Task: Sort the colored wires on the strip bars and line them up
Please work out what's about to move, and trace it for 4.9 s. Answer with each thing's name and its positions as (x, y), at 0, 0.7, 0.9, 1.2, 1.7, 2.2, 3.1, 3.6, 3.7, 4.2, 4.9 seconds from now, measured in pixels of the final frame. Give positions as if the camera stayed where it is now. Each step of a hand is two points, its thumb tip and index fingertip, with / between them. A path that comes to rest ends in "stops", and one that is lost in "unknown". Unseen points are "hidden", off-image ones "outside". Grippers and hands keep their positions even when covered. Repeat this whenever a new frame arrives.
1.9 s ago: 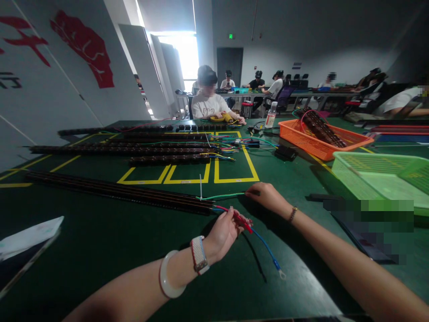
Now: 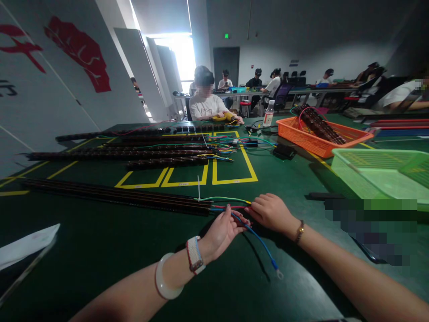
blue wire with ring terminal: (251, 229) (246, 234) (245, 234) (245, 232) (245, 230) (252, 216) (249, 222) stops
left hand: (230, 204)/(241, 214) (230, 207)/(235, 216) (231, 206)/(236, 215) (230, 207)/(236, 215) (230, 206)/(236, 214) (239, 212)/(245, 223) (240, 213)/(245, 223) (240, 233)/(238, 233) stops
right hand: (247, 210)/(256, 213) (244, 204)/(252, 209) (245, 207)/(254, 212) (246, 208)/(257, 214) (247, 236)/(255, 255) (251, 216)/(268, 227) (249, 224)/(266, 235) (261, 185)/(264, 195) (261, 185)/(262, 195) (240, 198)/(236, 201) (232, 209)/(238, 215)

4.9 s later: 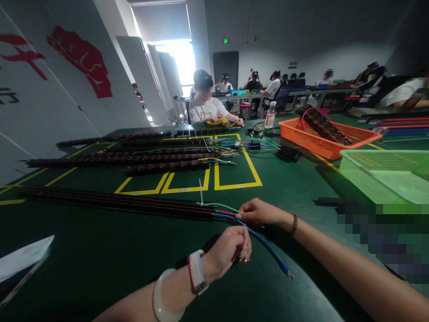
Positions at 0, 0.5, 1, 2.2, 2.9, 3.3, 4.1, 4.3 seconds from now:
green-yellow wire: (228, 207) (226, 209) (224, 211) (226, 215) (225, 216) (225, 217) (224, 221) (228, 214)
red wire: (235, 215) (233, 215) (226, 218) (240, 225) (238, 219) (241, 224) stops
blue wire with ring terminal: (255, 233) (257, 231) (251, 222) (262, 231) (244, 221) (258, 234) (257, 243) (256, 247)
left hand: (247, 247)/(244, 249) (242, 221)/(253, 237) (239, 215)/(248, 219) (239, 212)/(254, 214) (237, 212)/(249, 215) (237, 213)/(245, 218) (237, 212)/(244, 222) (234, 210)/(244, 222)
right hand: (237, 218)/(243, 224) (239, 218)/(248, 223) (243, 221)/(242, 221) (240, 229)/(245, 241) (254, 224)/(247, 220) (253, 243)/(254, 229) (253, 251)/(241, 245) (258, 222)/(254, 221)

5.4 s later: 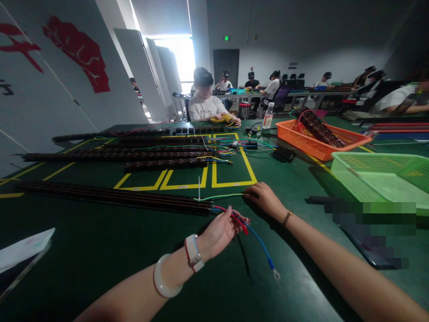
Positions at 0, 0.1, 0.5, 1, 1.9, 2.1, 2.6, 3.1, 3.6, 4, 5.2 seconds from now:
red wire: (233, 215) (234, 215) (233, 215) (233, 215) (234, 203) stops
blue wire with ring terminal: (251, 229) (252, 230) (251, 229) (254, 236) (246, 231) (246, 230) (246, 230) (249, 231) (252, 219) (251, 220) (250, 224)
left hand: (232, 207)/(239, 213) (231, 207)/(239, 213) (232, 207)/(240, 214) (233, 208)/(240, 215) (234, 209)/(238, 214) (234, 209)/(238, 214) (234, 209)/(238, 214) (234, 209)/(238, 214) (236, 211)/(245, 216) (240, 214)/(247, 226) (243, 216)/(246, 226)
right hand: (246, 196)/(245, 194) (246, 197)/(246, 194) (248, 205)/(246, 199) (241, 239)/(248, 231) (244, 206)/(250, 210) (244, 206)/(251, 210) (247, 210)/(255, 215) (248, 232)/(256, 251) (248, 219)/(264, 233) (250, 221)/(263, 232) (237, 197)/(233, 197)

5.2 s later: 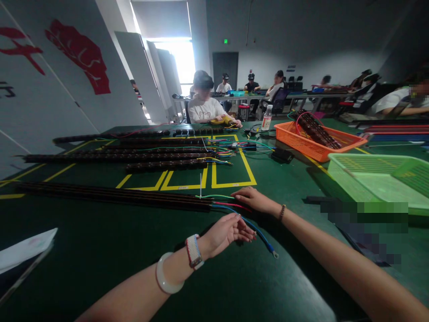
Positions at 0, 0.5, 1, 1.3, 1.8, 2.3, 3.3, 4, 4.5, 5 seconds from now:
green-yellow wire: (227, 197) (223, 200) (221, 202) (217, 203) (220, 209) (220, 209) (220, 209) (220, 211) (224, 204) (224, 193)
red wire: (233, 205) (231, 208) (221, 205) (216, 206) (216, 209) (234, 216) stops
blue wire with ring terminal: (249, 223) (248, 223) (253, 224) (213, 208) (213, 211) (253, 222) (236, 214) (242, 220) (247, 235) (246, 230)
left hand: (242, 215)/(245, 225) (241, 215)/(246, 225) (233, 209)/(246, 215) (226, 206)/(232, 209) (230, 208)/(233, 209) (230, 206)/(240, 206) (231, 207)/(238, 209) (232, 207)/(238, 212) (231, 206)/(236, 213) (231, 206)/(235, 213)
right hand: (236, 197)/(232, 197) (227, 208)/(233, 213) (231, 208)/(236, 211) (230, 212)/(231, 215) (233, 226)/(230, 217) (233, 217)/(240, 230) (239, 220)/(240, 216) (245, 238)/(235, 235) (249, 208)/(254, 211) (245, 185)/(246, 186)

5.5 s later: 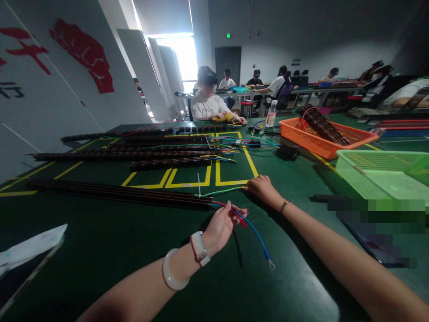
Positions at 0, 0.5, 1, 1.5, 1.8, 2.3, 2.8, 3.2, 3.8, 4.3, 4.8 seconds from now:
red wire: (233, 211) (233, 212) (234, 210) (233, 203) stops
blue wire with ring terminal: (249, 224) (250, 223) (252, 230) (247, 220) (247, 223) (245, 225) (245, 224) (246, 224) (250, 215) (248, 213) (248, 217)
left hand: (232, 201)/(236, 207) (231, 202)/(237, 207) (232, 202)/(236, 208) (233, 203)/(238, 207) (233, 203)/(238, 209) (233, 204)/(237, 208) (233, 203)/(237, 208) (233, 204)/(237, 208) (234, 203)/(241, 211) (242, 209)/(241, 228) (243, 208)/(241, 228)
right hand: (245, 188)/(248, 188) (247, 198)/(247, 191) (241, 245)/(246, 227) (246, 207)/(253, 208) (243, 204)/(251, 206) (243, 201)/(251, 203) (249, 205)/(254, 208) (252, 207)/(262, 224) (247, 214)/(261, 224) (246, 214)/(262, 225) (250, 211)/(262, 216)

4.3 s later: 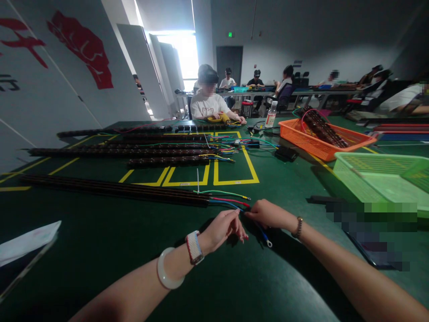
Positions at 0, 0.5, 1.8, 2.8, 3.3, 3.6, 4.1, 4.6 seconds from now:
green-yellow wire: (225, 192) (225, 192) (219, 196) (218, 203) (220, 205) (220, 205) (223, 199) (224, 187)
red wire: (232, 200) (232, 200) (223, 201) (216, 204) (232, 211) (233, 212) (230, 211) (229, 209)
blue wire with ring terminal: (245, 213) (245, 217) (248, 216) (214, 205) (249, 218) (247, 219) (246, 227) (244, 226)
left hand: (239, 209)/(238, 228) (240, 209)/(238, 228) (239, 212)/(245, 220) (231, 203)/(234, 203) (232, 202)/(238, 205) (234, 205)/(236, 207) (229, 199)/(235, 209) (231, 204)/(234, 209)
right hand: (243, 214)/(259, 226) (247, 211)/(259, 216) (227, 206)/(235, 207) (231, 223)/(226, 207) (247, 235)/(253, 237) (241, 232)/(246, 234) (242, 209)/(249, 215) (248, 185)/(250, 187)

